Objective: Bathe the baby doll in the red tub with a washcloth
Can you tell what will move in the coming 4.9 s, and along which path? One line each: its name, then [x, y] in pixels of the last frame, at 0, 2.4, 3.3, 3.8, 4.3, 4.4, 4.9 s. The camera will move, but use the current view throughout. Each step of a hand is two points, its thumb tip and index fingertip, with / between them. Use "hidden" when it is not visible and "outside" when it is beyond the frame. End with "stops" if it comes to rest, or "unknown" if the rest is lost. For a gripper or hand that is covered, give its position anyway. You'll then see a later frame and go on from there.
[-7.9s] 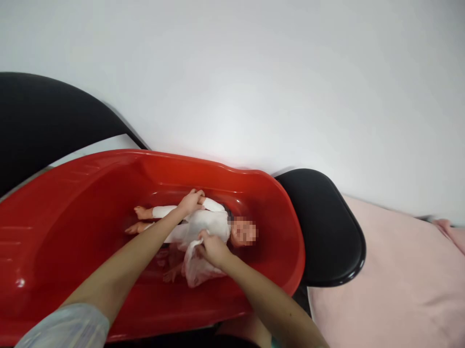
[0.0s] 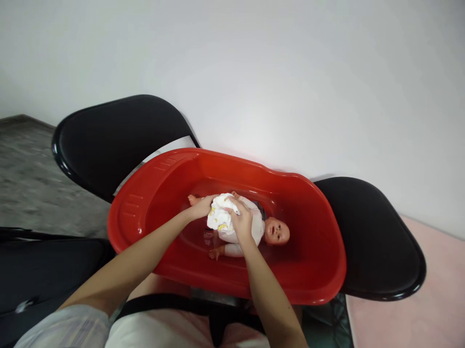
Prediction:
baby doll in white: [245, 218] [243, 222] [239, 222] [234, 224] stops
white patterned washcloth: [222, 214] [217, 232] [225, 196] [221, 190] [225, 200] [226, 197] [226, 195]
left hand: [222, 208]/[228, 202] [196, 184]/[197, 188] [218, 185]/[229, 185] [207, 178]/[231, 184] unknown
right hand: [229, 207]/[226, 199] [220, 212]/[218, 216] [227, 208]/[227, 193] [223, 197]/[224, 186] [230, 191]/[232, 192] [232, 189]/[233, 193] [234, 187]/[230, 190]

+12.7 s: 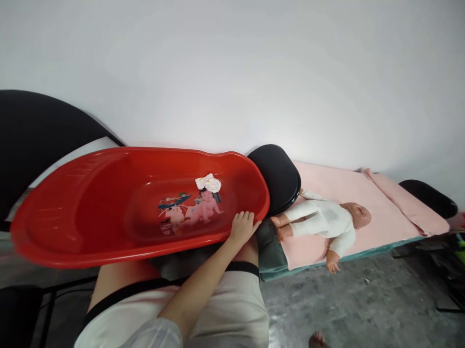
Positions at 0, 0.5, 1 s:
left hand: [257, 221]/[251, 217] [256, 231]/[256, 216] [172, 257]/[171, 261]

